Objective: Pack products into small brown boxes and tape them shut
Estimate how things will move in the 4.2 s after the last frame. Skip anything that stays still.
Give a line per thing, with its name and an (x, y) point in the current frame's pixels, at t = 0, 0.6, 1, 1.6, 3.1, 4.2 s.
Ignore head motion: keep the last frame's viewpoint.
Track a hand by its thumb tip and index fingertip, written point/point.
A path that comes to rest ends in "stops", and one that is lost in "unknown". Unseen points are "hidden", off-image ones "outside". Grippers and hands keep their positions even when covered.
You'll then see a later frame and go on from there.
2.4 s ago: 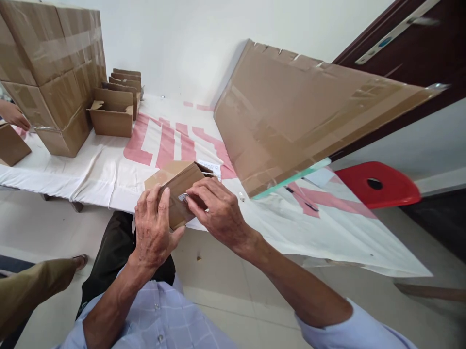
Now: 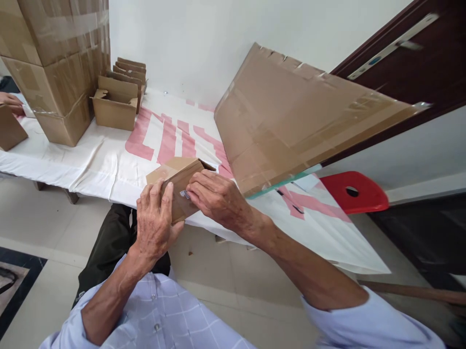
small brown cardboard box: (178, 187) (176, 187) (177, 188) (178, 188) (180, 188) (146, 175)
left hand: (174, 215)/(174, 183) (172, 215)/(172, 183) (172, 215)/(173, 183) (172, 214)/(174, 183) (172, 216)/(172, 184) (117, 196)/(107, 177)
right hand: (188, 188)/(189, 199) (187, 188)/(187, 196) (188, 186)/(189, 197) (189, 189)/(190, 199) (188, 199)/(189, 208) (182, 192)/(188, 200)

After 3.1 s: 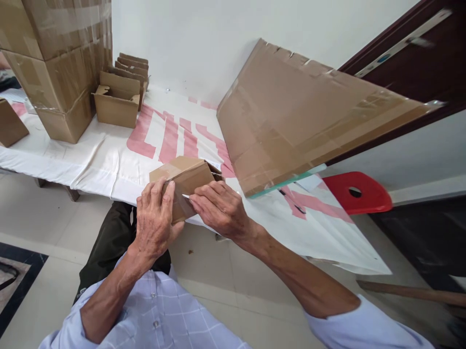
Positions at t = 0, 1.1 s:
small brown cardboard box: (183, 186) (149, 172)
left hand: (174, 214)/(175, 182) (119, 193)/(108, 174)

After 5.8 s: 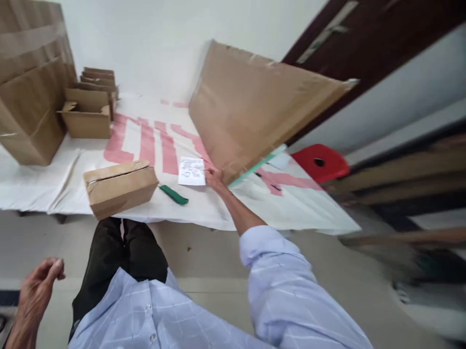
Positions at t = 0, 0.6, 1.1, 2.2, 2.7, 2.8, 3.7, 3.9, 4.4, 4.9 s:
small white sticker: hidden hidden hidden hidden hidden hidden (157, 171) (159, 171) (157, 169) (128, 169)

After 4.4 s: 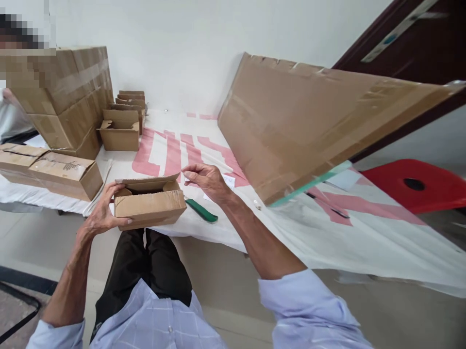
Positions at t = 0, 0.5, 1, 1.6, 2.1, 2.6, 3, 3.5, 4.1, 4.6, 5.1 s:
small white sticker: (183, 181) (158, 180) (164, 179) (145, 200) (151, 203) (157, 208) (159, 212) (161, 210) (164, 214) (166, 209) (175, 208)
left hand: (132, 219)/(126, 188) (133, 221)/(126, 190) (133, 216)/(125, 187) (143, 201)/(142, 195) (145, 203)/(149, 207) (148, 209)/(154, 213) (152, 210)/(158, 215) (162, 212)/(158, 216) (167, 216)/(164, 222) (166, 213)/(170, 221) (172, 211)/(176, 218)
right hand: (180, 175)/(181, 175) (162, 181)/(157, 169) (178, 184)/(172, 173) (163, 203)/(158, 193) (159, 205)/(157, 195) (163, 201)/(164, 197) (160, 209)/(162, 211) (164, 210)/(166, 217) (164, 215)/(168, 216) (167, 211)/(170, 213) (177, 210)/(175, 213)

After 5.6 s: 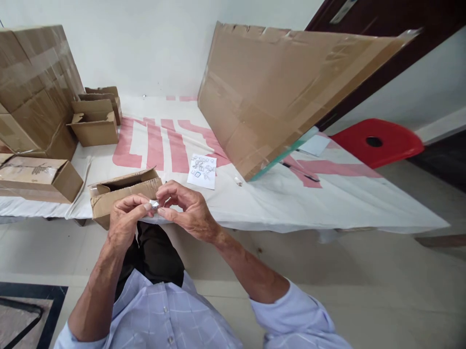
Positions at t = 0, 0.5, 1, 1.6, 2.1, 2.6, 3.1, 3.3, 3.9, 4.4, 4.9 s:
small white sticker: (154, 204) (164, 210) (167, 205) (169, 203) (184, 199) (222, 193) (228, 178) (228, 173) (216, 169) (216, 168) (211, 179)
left hand: (155, 204)/(151, 213) (163, 209)/(157, 202) (164, 207)/(157, 211) (172, 205)/(165, 209) (187, 201)/(181, 207) (206, 204)/(205, 210) (200, 185)/(204, 186) (199, 189)/(204, 189) (201, 191)/(206, 190) (201, 187)/(204, 188) (211, 180)/(207, 183)
right hand: (156, 212)/(158, 202) (165, 202)/(166, 211) (167, 197)/(165, 205) (169, 197)/(169, 202) (187, 192)/(184, 198) (222, 188)/(219, 195) (229, 175)/(228, 178) (228, 171)/(228, 174) (218, 171)/(217, 172) (219, 170)/(214, 172) (212, 178)/(210, 184)

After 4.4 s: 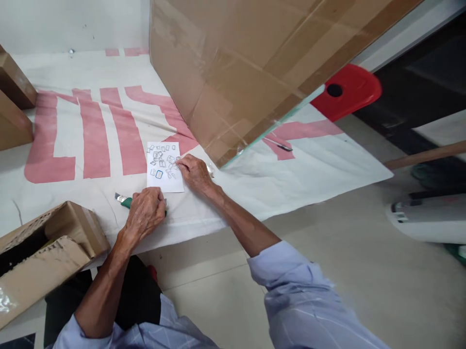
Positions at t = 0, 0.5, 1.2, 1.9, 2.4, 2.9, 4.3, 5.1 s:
small brown cardboard box: (46, 262) (46, 262) (46, 262) (46, 262) (46, 262) (52, 263) (63, 278) (59, 270)
small white sticker: (175, 164) (167, 195) (179, 172) (177, 172) hidden hidden hidden hidden
left hand: (159, 202)/(162, 203) (167, 196)/(164, 199) (156, 203)/(162, 200) (157, 233)/(166, 231) outside outside outside outside
right hand: (179, 166)/(174, 169) (166, 198)/(168, 202) (178, 172)/(179, 176) (181, 173)/(177, 176) (130, 198)/(129, 199) (36, 293)/(24, 279) outside outside

